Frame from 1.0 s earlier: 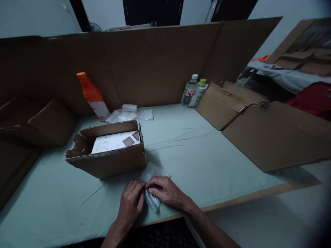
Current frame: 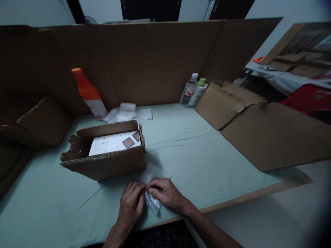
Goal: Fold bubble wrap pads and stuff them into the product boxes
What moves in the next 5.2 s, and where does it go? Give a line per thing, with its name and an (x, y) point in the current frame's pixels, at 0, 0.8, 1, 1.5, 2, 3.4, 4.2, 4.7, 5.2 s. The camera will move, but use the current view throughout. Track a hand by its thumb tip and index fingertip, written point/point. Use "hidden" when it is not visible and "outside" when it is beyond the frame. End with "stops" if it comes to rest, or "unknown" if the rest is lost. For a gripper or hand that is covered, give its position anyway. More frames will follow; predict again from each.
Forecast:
bubble wrap strip: (154, 188) (151, 188) (149, 189) (147, 193) (149, 190) (149, 194) stops
left hand: (141, 192)/(148, 188) (138, 191)/(143, 187) (136, 192)/(140, 188) (134, 198)/(139, 195) (135, 199)/(139, 195) (137, 203)/(139, 204) (138, 203)/(139, 203) (137, 202)/(139, 202) (137, 201)/(139, 200)
right hand: (150, 190)/(145, 191) (148, 186)/(143, 182) (146, 190)/(142, 184) (145, 192)/(142, 186) (144, 191)/(141, 190) stops

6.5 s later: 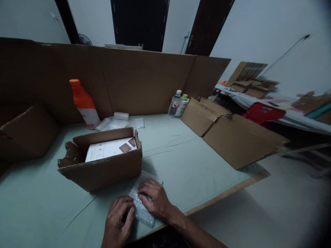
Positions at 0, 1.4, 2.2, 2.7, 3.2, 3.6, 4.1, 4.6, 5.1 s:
open cardboard box with white product carton: (105, 161) (105, 161) (105, 161) (114, 129) (114, 126) stops
bubble wrap strip: (144, 200) (146, 200) (154, 222) (154, 222) (148, 217) (130, 179) (130, 180) (128, 185) (131, 176)
left hand: (132, 207)/(135, 207) (121, 226)/(130, 207) (94, 200)/(84, 189) (103, 147)/(98, 143) (114, 202)/(118, 196) (110, 201)/(113, 193) (124, 199)/(118, 183) (96, 184)/(94, 166) (123, 213)/(127, 202)
right hand: (140, 195)/(138, 196) (153, 182)/(150, 177) (147, 177)/(145, 164) (136, 145)/(135, 140) (149, 192)/(148, 190) (142, 164)/(139, 158) (140, 172)/(135, 171) (139, 173)/(144, 176) (142, 166)/(139, 161)

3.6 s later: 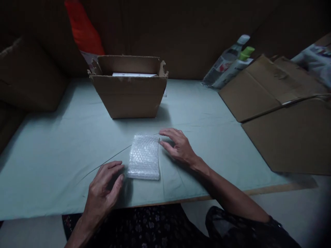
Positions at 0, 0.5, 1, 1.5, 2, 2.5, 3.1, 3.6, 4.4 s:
bubble wrap strip: (144, 158) (143, 156) (141, 162) (145, 152) (142, 172) (143, 159) (142, 170) (147, 176) (146, 177)
left hand: (121, 175)/(125, 168) (135, 174)/(130, 157) (103, 167)/(103, 138) (133, 185)/(138, 176) (138, 202)/(139, 193) (136, 195)/(141, 183) (131, 185)/(134, 175) (141, 186)/(138, 178) (139, 186)/(138, 178)
right hand: (160, 143)/(157, 136) (155, 149)/(150, 147) (154, 152)/(160, 157) (158, 144)/(155, 137) (163, 207)/(148, 193) (156, 170)/(155, 157) (153, 179)/(149, 171) (156, 186)/(151, 180) (152, 191)/(147, 183)

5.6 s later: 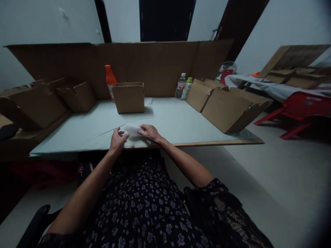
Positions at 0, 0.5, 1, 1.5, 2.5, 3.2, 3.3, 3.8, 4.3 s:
open cardboard box with white product carton: (129, 98) (129, 98) (132, 97) (127, 108) (131, 109) (127, 109) (127, 109) (126, 108) (123, 105)
bubble wrap strip: (132, 130) (130, 120) (148, 103) (135, 83) hidden (110, 107) (110, 107) (116, 103) (105, 106)
left hand: (128, 133)/(123, 126) (126, 117)/(125, 113) (122, 91)/(124, 85) (114, 102)/(117, 102) (109, 106)/(114, 104) (105, 119)/(97, 111) (108, 117)/(100, 112) (121, 112)/(117, 115) (108, 115)/(101, 109)
right hand: (138, 131)/(137, 131) (131, 121)/(131, 124) (149, 101)/(150, 104) (138, 79)/(135, 78) (109, 103)/(110, 103) (148, 103)/(148, 98) (141, 110)/(141, 104) (146, 113)/(147, 106) (133, 113)/(135, 112)

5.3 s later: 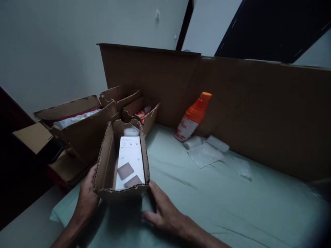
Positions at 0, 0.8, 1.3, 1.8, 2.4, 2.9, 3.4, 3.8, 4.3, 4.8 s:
open cardboard box with white product carton: (123, 162) (121, 153) stops
open cardboard box with white product carton: hidden hidden hidden hidden hidden outside (249, 196) (243, 196) (257, 206) (257, 206)
bubble wrap strip: (218, 144) (218, 144) (218, 144) (218, 144) (218, 144) (218, 144) (218, 144) (226, 145) outside outside
left hand: (107, 178)/(105, 167) (96, 189)/(89, 177) unknown
right hand: (145, 219)/(143, 178) (124, 201)/(125, 178) outside/(232, 241) unknown

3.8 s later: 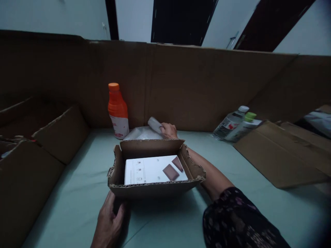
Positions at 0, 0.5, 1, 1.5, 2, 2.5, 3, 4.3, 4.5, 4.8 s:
open cardboard box with white product carton: (154, 172) (149, 183) (149, 183) (149, 183) (149, 183) (144, 160) (149, 158) stops
bubble wrap strip: (156, 125) (218, 233) outside outside outside outside outside (140, 236) (140, 238) outside
left hand: (124, 199)/(124, 188) (117, 239)/(109, 209) outside/(103, 246) outside outside outside (127, 180)/(123, 166) outside/(124, 239) outside outside
right hand: (161, 128)/(159, 128) (236, 243)/outside outside (166, 242)/(161, 240) (153, 200)/(149, 201) (160, 187)/(157, 185) (166, 163)/(166, 153) outside outside outside

